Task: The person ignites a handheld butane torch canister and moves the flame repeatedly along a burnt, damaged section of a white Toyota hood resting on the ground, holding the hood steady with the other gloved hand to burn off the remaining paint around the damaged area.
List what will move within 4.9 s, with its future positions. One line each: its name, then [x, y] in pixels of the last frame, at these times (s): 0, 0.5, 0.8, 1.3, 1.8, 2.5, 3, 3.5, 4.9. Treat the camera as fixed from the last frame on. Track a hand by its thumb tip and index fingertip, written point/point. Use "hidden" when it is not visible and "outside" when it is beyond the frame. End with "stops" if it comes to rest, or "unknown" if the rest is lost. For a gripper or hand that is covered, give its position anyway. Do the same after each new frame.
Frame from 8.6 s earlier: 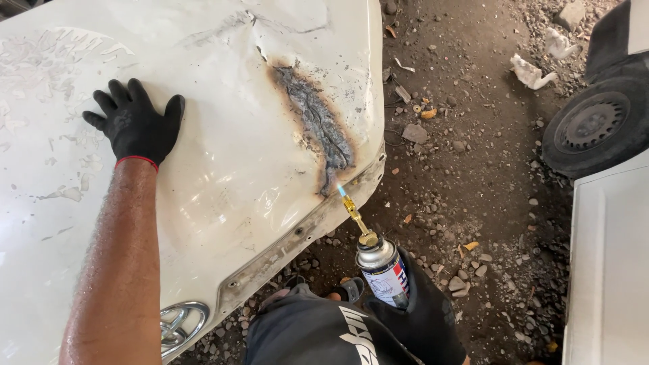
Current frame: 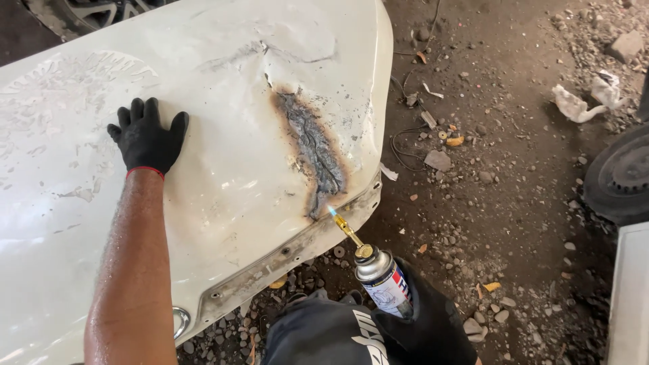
butane canister with brass torch head: hidden hidden hidden [397, 257] [407, 245] [406, 270] [405, 267] [407, 268] [405, 257]
left hand: [185, 120]/[152, 103] [182, 117]/[154, 101] [192, 147]/[170, 134] [382, 263]/[370, 232] [414, 248]/[390, 214] [406, 262]/[393, 234] [405, 260]/[390, 234] [407, 261]/[391, 234] [408, 258]/[392, 229]

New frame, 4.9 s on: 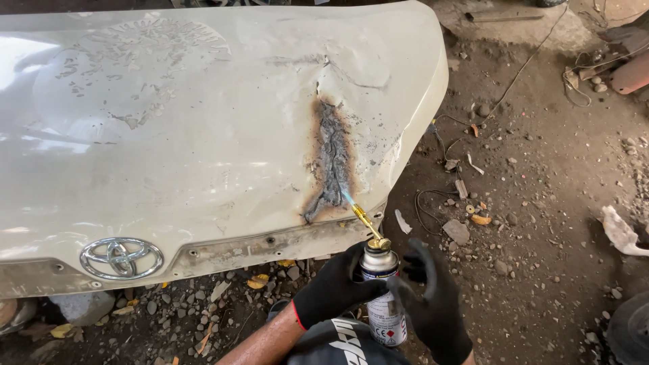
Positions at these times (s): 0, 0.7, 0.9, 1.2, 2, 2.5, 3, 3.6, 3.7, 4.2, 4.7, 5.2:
butane canister with brass torch head: [382, 288] [384, 278] [385, 273] [385, 269] [384, 265] [381, 267] stops
left hand: [384, 288]/[382, 257] [380, 286]/[378, 249] [319, 244]/[309, 212] [259, 166]/[240, 142] [224, 135]/[205, 117] stops
right hand: [393, 278]/[414, 244] [373, 299]/[382, 268] [374, 298]/[383, 266] [373, 292]/[383, 259] [369, 289]/[385, 253] [365, 291]/[382, 255] [365, 289]/[381, 254] stops

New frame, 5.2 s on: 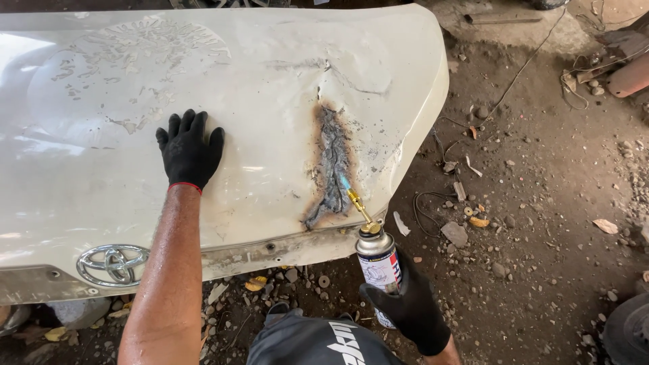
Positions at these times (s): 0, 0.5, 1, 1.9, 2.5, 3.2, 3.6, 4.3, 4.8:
left hand: [219, 133]/[202, 114] [219, 133]/[202, 113] [218, 132]/[202, 113] [219, 131]/[202, 112] [216, 133]/[199, 115] [209, 127]/[195, 109] [205, 130]/[186, 110] stops

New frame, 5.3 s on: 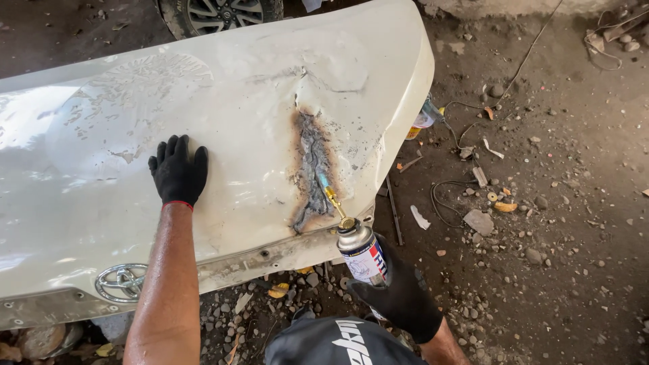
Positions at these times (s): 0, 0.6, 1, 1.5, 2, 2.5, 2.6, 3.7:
butane canister with brass torch head: [363, 254] [382, 230] [400, 199] [403, 197] [402, 196] [402, 192] [400, 191] [384, 174]
left hand: [203, 152]/[184, 137] [208, 152]/[188, 138] [191, 158]/[161, 152] [210, 195]/[185, 182] [208, 195]/[186, 184] stops
right hand: [352, 284]/[366, 236] [371, 252]/[380, 219] [395, 220]/[392, 189] [399, 215]/[399, 188] [393, 215]/[393, 181] [396, 211]/[396, 184] [392, 210]/[394, 180] [380, 194]/[379, 165]

